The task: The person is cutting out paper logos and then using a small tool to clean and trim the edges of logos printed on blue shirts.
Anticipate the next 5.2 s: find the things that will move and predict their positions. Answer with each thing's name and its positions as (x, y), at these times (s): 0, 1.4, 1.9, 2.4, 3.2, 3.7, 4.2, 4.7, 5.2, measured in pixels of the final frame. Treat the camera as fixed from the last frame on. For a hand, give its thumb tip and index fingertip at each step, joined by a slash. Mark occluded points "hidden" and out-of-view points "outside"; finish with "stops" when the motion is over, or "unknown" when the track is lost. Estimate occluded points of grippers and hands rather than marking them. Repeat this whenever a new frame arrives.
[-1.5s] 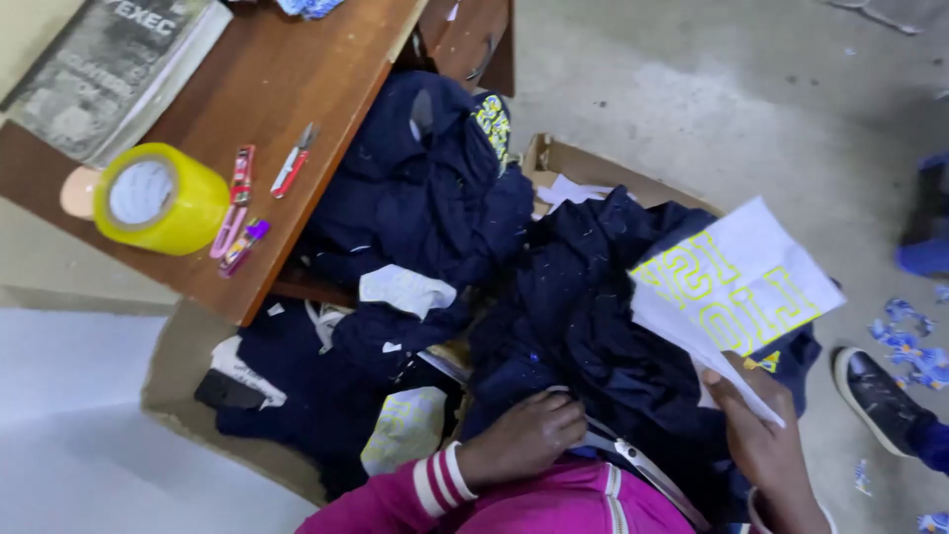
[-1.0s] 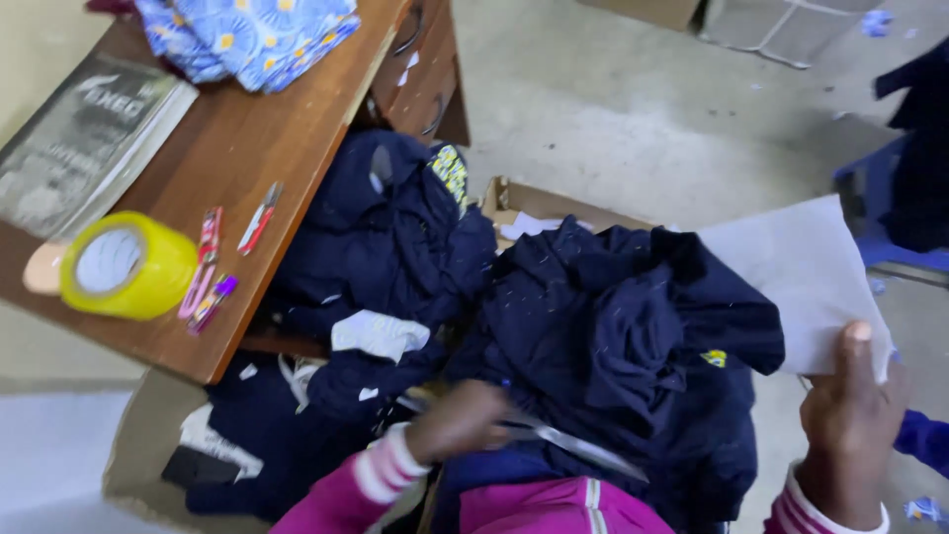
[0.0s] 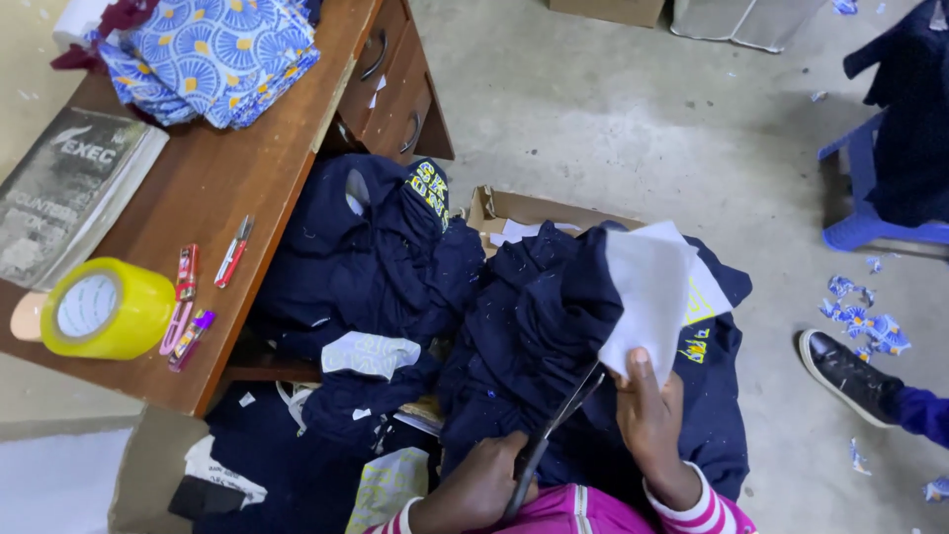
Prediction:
large black-handled scissors: (546, 433) (570, 399) (574, 393) (583, 392) (536, 331) (613, 231) (511, 289) (528, 307) (532, 218)
navy garment with white logo backing: (615, 304) (619, 299) (633, 306) (639, 310) (615, 291) (620, 302) (586, 281) (624, 294) (643, 265)
white backing paper offcuts: hidden hidden hidden hidden (621, 386) (602, 412) (642, 385) (735, 368) (672, 330)
left hand: (529, 481)/(520, 470) (563, 447)/(545, 441) (547, 446)/(538, 429) (567, 449)/(554, 437) (551, 355)/(526, 370) (612, 261)/(612, 243) (581, 327)/(588, 321) (579, 359)/(571, 346) (592, 263)/(579, 258)
right hand: (641, 351)/(623, 343) (610, 414)/(614, 370) (634, 375)/(647, 347) (635, 401)/(651, 360) (614, 376)/(616, 350) (614, 399)/(628, 403) (620, 344)/(618, 320) (697, 357)/(694, 322) (655, 323)/(665, 282)

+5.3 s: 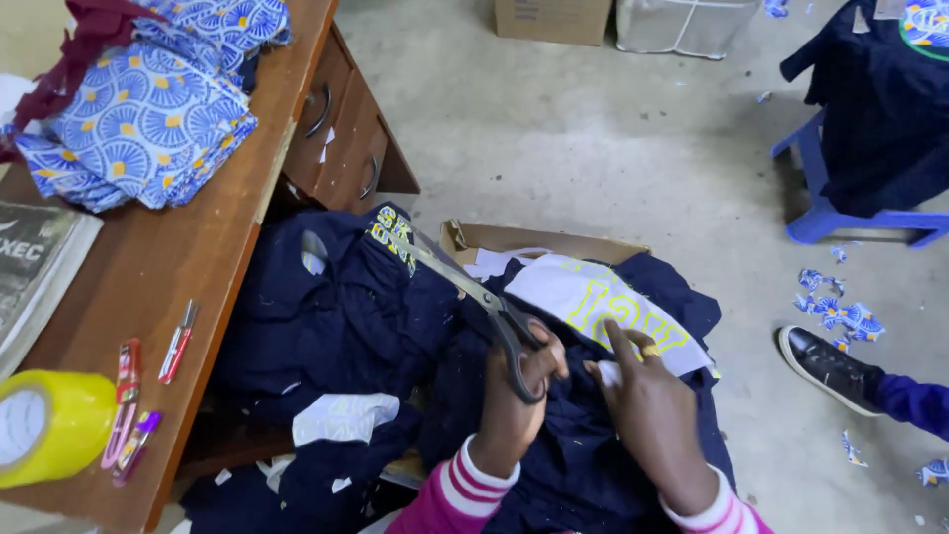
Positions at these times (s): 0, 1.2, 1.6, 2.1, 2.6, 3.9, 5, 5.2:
large black-handled scissors: (489, 303) (433, 383) (421, 382) (422, 376) (420, 307) (518, 489) (520, 462) (521, 459)
navy garment with white logo backing: (605, 314) (556, 371) (551, 362) (544, 365) (555, 359) (575, 352) (574, 369) (577, 368)
white backing paper offcuts: (608, 374) (692, 442) (633, 449) (518, 450) (564, 460) (611, 470) (603, 495) (600, 495)
left hand: (564, 356)/(541, 339) (492, 419)/(495, 399) (491, 426)/(484, 402) (492, 423)/(481, 376) (462, 346)/(468, 327) outside (506, 526)/(499, 481) (509, 520)/(496, 472)
right hand: (591, 370)/(611, 323) (578, 430)/(588, 365) (523, 464)/(531, 409) (501, 453)/(506, 391) (550, 421)/(551, 412) (591, 388)/(636, 435) (565, 429)/(563, 427) (573, 431)/(569, 420)

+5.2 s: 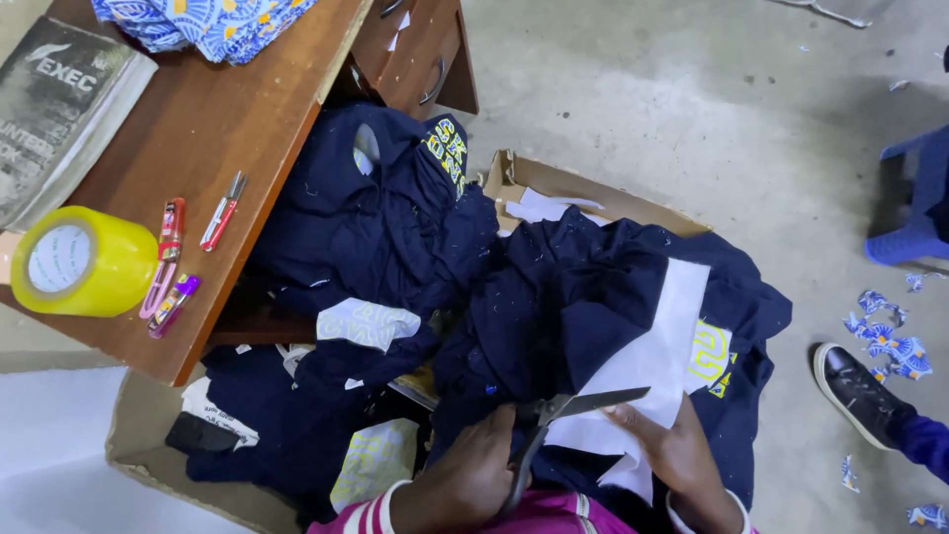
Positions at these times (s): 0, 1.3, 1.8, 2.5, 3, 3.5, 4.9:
large black-handled scissors: (547, 415) (567, 398) (556, 391) (557, 396) (628, 289) hidden (612, 282)
navy garment with white logo backing: (630, 341) (633, 342) (630, 345) (650, 350) (647, 316) (236, 441) hidden
navy shirt with ISK LIONS logo: (716, 392) (716, 392) (716, 392) (716, 392) (716, 392) (716, 392) (700, 312)
white backing paper offcuts: (627, 472) (630, 474) (660, 442) (602, 419) (649, 421) (726, 375) (731, 224)
left hand: (524, 471)/(518, 421) (538, 440)/(527, 425) (518, 436)/(513, 421) (539, 444)/(526, 430) (607, 319)/(589, 297) (238, 464)/(218, 399) (579, 272)/(581, 262)
right hand: (612, 403)/(608, 391) (605, 419)/(598, 391) (665, 384)/(650, 372) (595, 415)/(622, 449) (670, 416)/(671, 394) (754, 372)/(746, 363) (792, 389)/(746, 380)

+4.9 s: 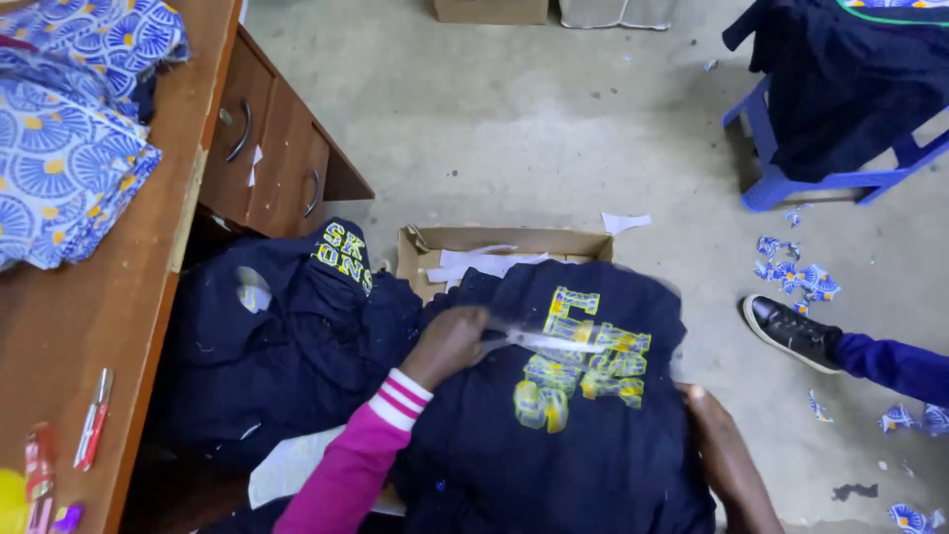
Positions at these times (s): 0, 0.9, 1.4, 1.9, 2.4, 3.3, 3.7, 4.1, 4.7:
large black-handled scissors: (516, 337) (497, 490) outside outside outside hidden hidden hidden hidden
red thread snips: (92, 423) (92, 423) (92, 423) (92, 423) (146, 382) (519, 406) (542, 407) stops
navy shirt with ISK LIONS logo: (571, 363) (561, 395) (566, 382) (556, 383) (544, 384) (583, 355) (586, 366) (577, 365) (576, 366)
left hand: (481, 340)/(479, 331) (492, 531)/(481, 507) outside (175, 445)/(164, 416) (152, 407)/(158, 387) (521, 419)/(520, 380) (530, 421)/(537, 391) (526, 415)/(544, 397) (529, 421)/(541, 398)
right hand: (694, 388)/(661, 389) (611, 407)/(600, 371) (643, 375)/(647, 380) unknown

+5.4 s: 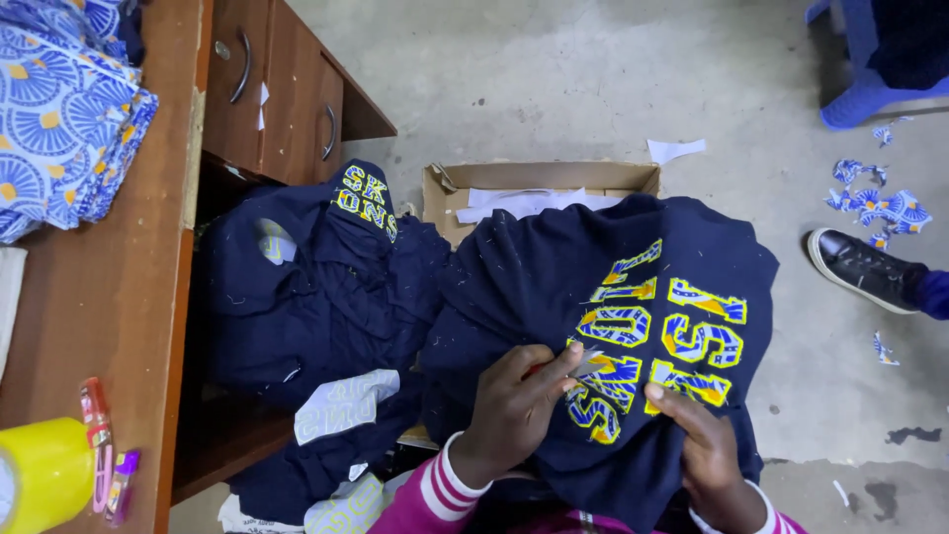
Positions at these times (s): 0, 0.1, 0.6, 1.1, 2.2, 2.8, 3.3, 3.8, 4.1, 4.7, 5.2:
red thread snips: (578, 365) (582, 367) (583, 370) (589, 378) (594, 380) (602, 383) (601, 388) (604, 387) (612, 390) (610, 391) (619, 399)
navy shirt with ISK LIONS logo: (630, 332) (628, 333) (628, 337) (631, 342) (629, 345) stops
left hand: (569, 377)/(576, 346) (570, 378)/(580, 349) (567, 375)/(585, 353) (577, 386)/(588, 359) (574, 383)/(594, 366) (587, 390)/(601, 364) (583, 393)/(601, 369) (588, 397)/(600, 368) (598, 403)/(611, 376) (589, 398)/(606, 377) (603, 409)/(612, 375)
right hand: (653, 423)/(653, 394) (656, 422)/(655, 394) (655, 426)/(657, 397) (656, 433)/(652, 401) (658, 431)/(648, 406) (640, 410)/(658, 362) (639, 416)/(653, 369) (639, 412)/(657, 363) (638, 410)/(654, 360) (642, 408)/(650, 365) (647, 416)/(656, 377)

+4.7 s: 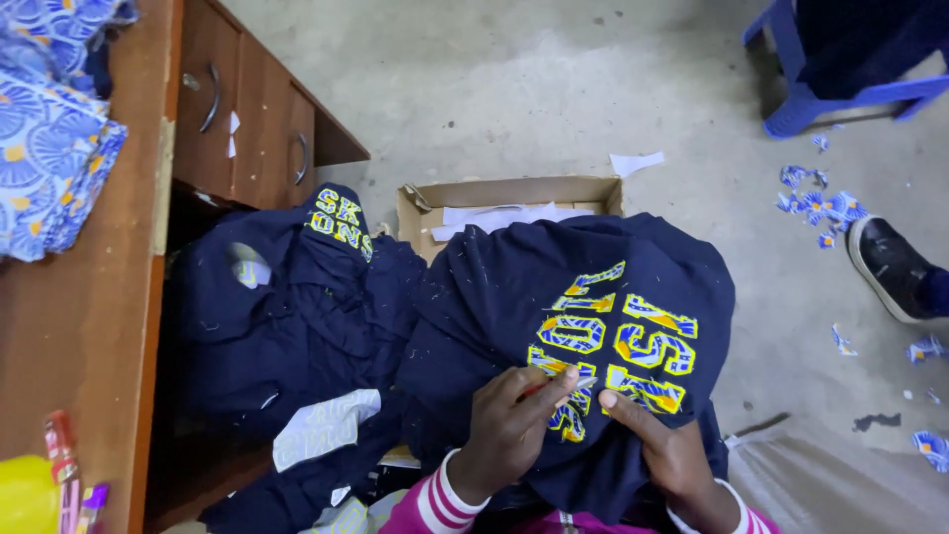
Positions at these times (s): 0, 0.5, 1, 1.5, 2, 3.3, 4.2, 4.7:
red thread snips: (575, 383) (582, 388) (584, 386) (586, 385) (584, 406) (601, 410) (586, 394) (579, 389)
navy shirt with ISK LIONS logo: (596, 341) (594, 346) (593, 350) (588, 345) (584, 346) stops
left hand: (558, 393)/(571, 371) (571, 401)/(576, 367) (567, 397)/(582, 374) (572, 398)/(585, 373) (591, 415)/(608, 394) (590, 413)/(608, 391) (574, 407)/(585, 379) (565, 399)/(575, 373)
right hand: (609, 401)/(615, 359) (615, 408)/(621, 370) (614, 410)/(627, 366) (624, 409)/(630, 363) (661, 394)/(639, 377) (655, 409)/(646, 377) (652, 414)/(647, 366) (656, 402)/(642, 354)

